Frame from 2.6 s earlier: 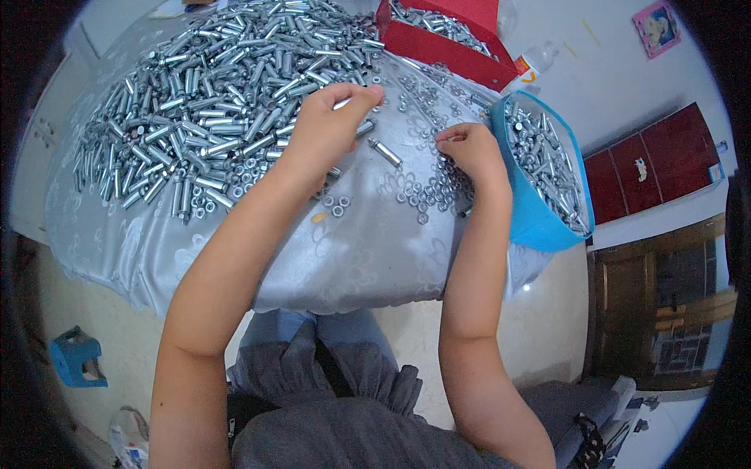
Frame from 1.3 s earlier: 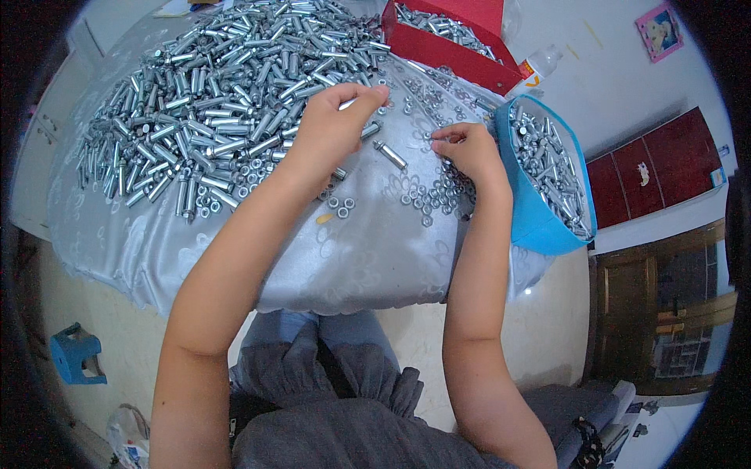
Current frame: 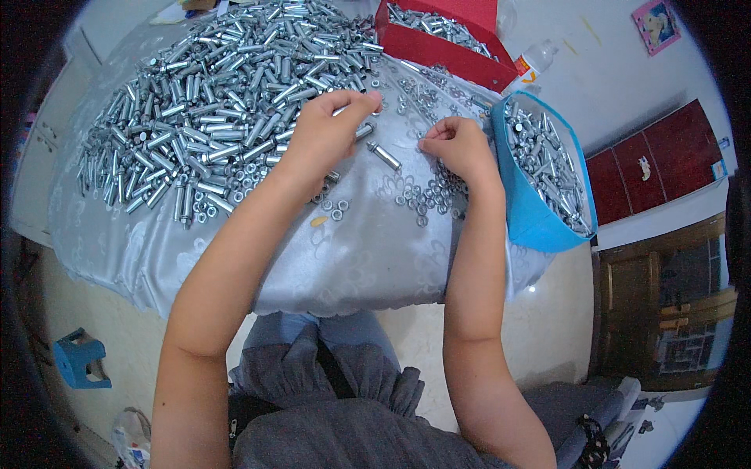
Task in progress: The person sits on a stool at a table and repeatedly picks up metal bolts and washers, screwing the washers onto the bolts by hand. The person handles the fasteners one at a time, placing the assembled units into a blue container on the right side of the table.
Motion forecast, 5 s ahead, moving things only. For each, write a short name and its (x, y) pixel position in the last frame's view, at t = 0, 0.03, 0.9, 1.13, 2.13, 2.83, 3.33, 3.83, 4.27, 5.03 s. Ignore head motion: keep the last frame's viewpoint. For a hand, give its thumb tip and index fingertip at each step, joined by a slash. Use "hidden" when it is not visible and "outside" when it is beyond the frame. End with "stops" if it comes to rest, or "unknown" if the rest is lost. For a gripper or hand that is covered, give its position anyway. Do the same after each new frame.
silver expansion bolt: (339, 111) (341, 111) (388, 129) (385, 130) (377, 128) (358, 119) (368, 127) (372, 122) stops
small metal washer: (421, 141) (421, 139) (396, 128) (395, 128) (387, 118) hidden hidden hidden hidden hidden
silver hex nut: hidden hidden hidden hidden hidden hidden (416, 136) (384, 110) (384, 115) (378, 115)
left hand: (377, 94)/(379, 114) (379, 95)/(381, 115) (389, 116)/(388, 127) (386, 115)/(389, 129) (384, 96)/(385, 126) (371, 99)/(380, 114) (379, 113)/(384, 129) (378, 106)/(376, 125) (373, 98)/(363, 130) (365, 95)/(353, 123)
right hand: (426, 145)/(432, 141) (424, 142)/(429, 137) (410, 129)/(401, 120) (407, 127)/(399, 116) (391, 116)/(389, 112) (404, 113)/(407, 107) (416, 137)/(426, 135) (389, 118)/(386, 109) (388, 126)/(387, 109) (381, 125)/(379, 115)

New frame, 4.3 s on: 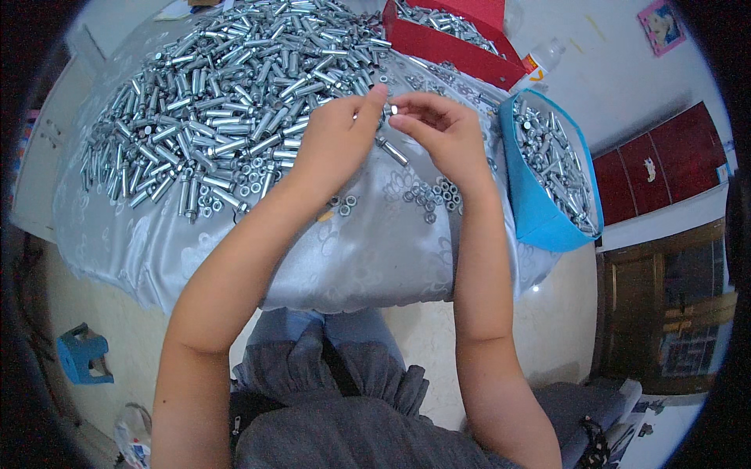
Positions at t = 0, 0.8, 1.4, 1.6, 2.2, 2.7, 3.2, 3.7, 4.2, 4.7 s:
right hand: (397, 122)/(396, 105) (390, 120)/(388, 110) (389, 120)/(386, 114) (393, 111)/(385, 126) (387, 130)/(391, 108) (393, 127)/(395, 119) (395, 125)/(395, 110) (392, 126)/(398, 110) (388, 123)/(398, 113) (388, 124)/(408, 140)

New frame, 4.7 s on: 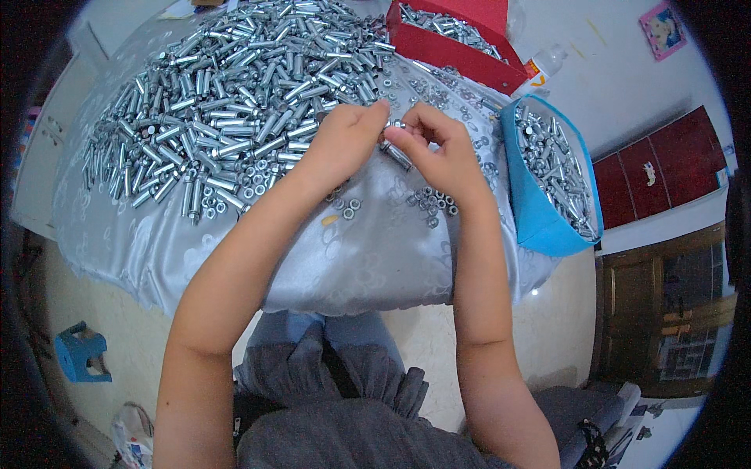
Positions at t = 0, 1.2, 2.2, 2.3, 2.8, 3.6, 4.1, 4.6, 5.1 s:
silver expansion bolt: (387, 124) (387, 144) (398, 139) (395, 152) (407, 132) hidden hidden hidden hidden
silver hex nut: (399, 125) hidden (420, 131) hidden hidden hidden hidden hidden hidden
left hand: (388, 106)/(375, 142) (404, 134)/(397, 151) (416, 145)/(399, 141) (423, 156)/(402, 161) (409, 111)/(428, 148) (307, 45)/(370, 66) (339, 60)/(376, 81) (369, 69)/(391, 90) (407, 100)/(403, 106)
right hand: (392, 129)/(411, 145) (406, 110)/(406, 145) (426, 99)/(422, 134) (442, 92)/(433, 125) (472, 85)/(456, 116) (430, 116)/(438, 117) (477, 115)/(482, 102) (481, 103)/(483, 103) (442, 90)/(444, 87)

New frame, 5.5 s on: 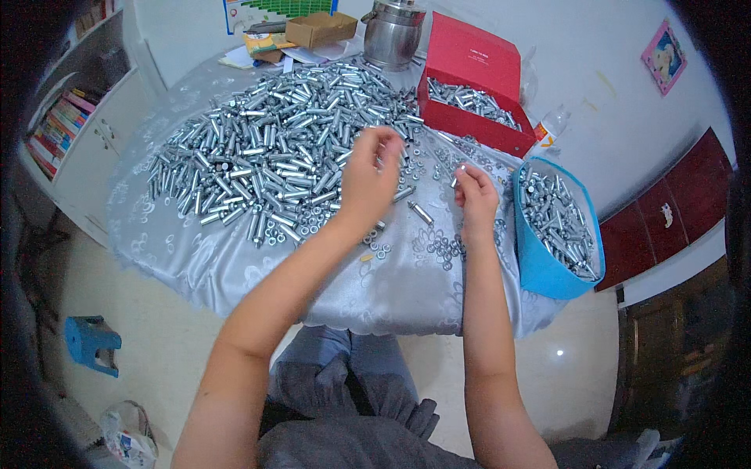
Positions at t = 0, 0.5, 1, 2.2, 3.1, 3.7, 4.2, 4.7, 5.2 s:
silver bolt: (458, 176) (452, 176) (447, 176) (418, 178) (422, 189) (397, 176) (395, 174) (401, 178) (404, 181)
silver bolt sleeve: hidden (269, 116) (281, 100) (403, 166) (413, 194) (391, 181) (389, 179) (393, 183) (397, 185)
small metal washer: hidden hidden hidden hidden hidden hidden hidden (473, 213) (465, 195)
left hand: (396, 143)/(391, 138) (265, 113)/(269, 108) (288, 103)/(281, 96) (409, 171)/(403, 164) (421, 174)/(418, 198) (404, 162)/(411, 176) (396, 164)/(402, 174) (402, 168)/(407, 179) (408, 173)/(411, 184)
right hand: (459, 171)/(461, 168) (452, 171)/(455, 168) (447, 171)/(450, 168) (427, 190)/(425, 166) (426, 191)/(428, 175) (492, 170)/(493, 166) (486, 181)/(486, 175) (476, 221)/(480, 210) (468, 200)/(471, 198)

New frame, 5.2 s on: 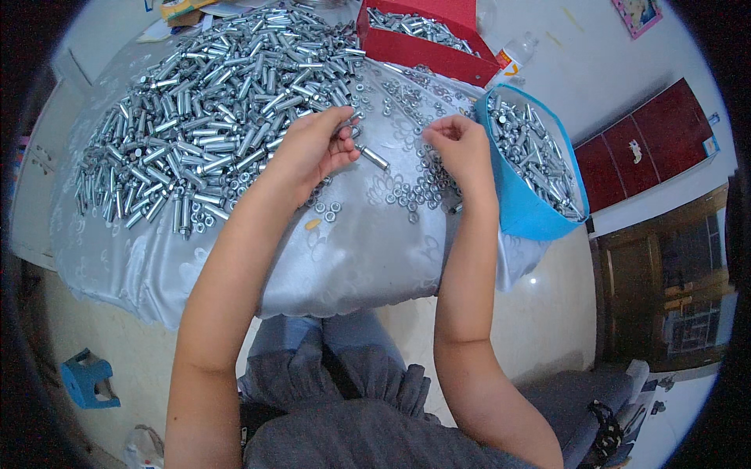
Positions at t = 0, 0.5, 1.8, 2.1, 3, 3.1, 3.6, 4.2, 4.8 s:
silver bolt: (347, 122) (372, 136) (358, 122) (364, 126) (378, 135) (379, 136) (374, 135) (368, 135) (375, 135)
small metal washer: (424, 131) (378, 134) hidden hidden hidden hidden hidden hidden hidden
small metal lock washer: hidden hidden hidden (418, 162) (387, 125) (388, 126) (384, 128) (375, 128) hidden
left hand: (351, 111)/(356, 124) (371, 125)/(374, 138) (363, 109)/(364, 126) (352, 101)/(353, 122) (383, 125)/(378, 147) (381, 123)/(378, 145) (378, 122)/(376, 144) (369, 118)/(368, 135) (375, 124)/(379, 143)
right hand: (428, 136)/(431, 134) (385, 138)/(383, 144) (398, 139)/(400, 130) (423, 172)/(424, 162) (390, 135)/(388, 129) (394, 132)/(391, 127) (387, 135)/(385, 129) (376, 136)/(376, 126) (423, 160)/(433, 158)

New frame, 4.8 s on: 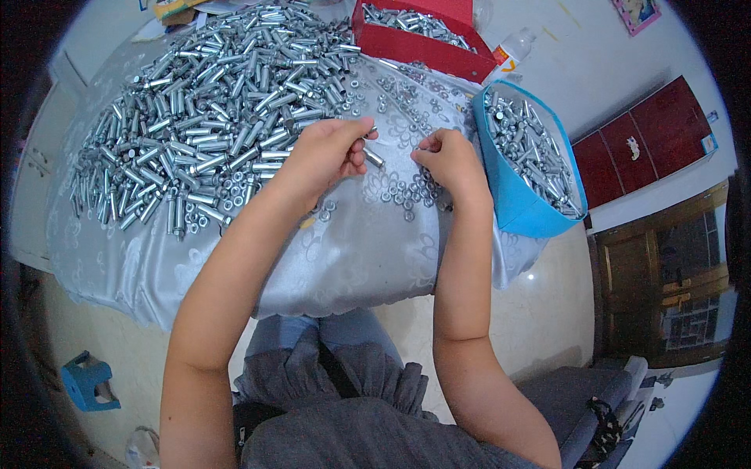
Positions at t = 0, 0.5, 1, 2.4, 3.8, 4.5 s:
silver bolt: (368, 131) (364, 128) (359, 134) (353, 133) (352, 138) (349, 140)
silver hex nut: (417, 150) (383, 124) (370, 128) (366, 132) (359, 138) (360, 143)
left hand: (368, 120)/(373, 140) (364, 116)/(364, 136) (363, 118)/(360, 135) (353, 112)/(352, 124) (356, 116)/(357, 127) (348, 115)/(351, 127)
right hand: (418, 156)/(429, 153) (386, 134)/(388, 123) (374, 137)/(375, 124) (369, 147)/(373, 119) (365, 152)/(373, 140) (344, 148)/(359, 152)

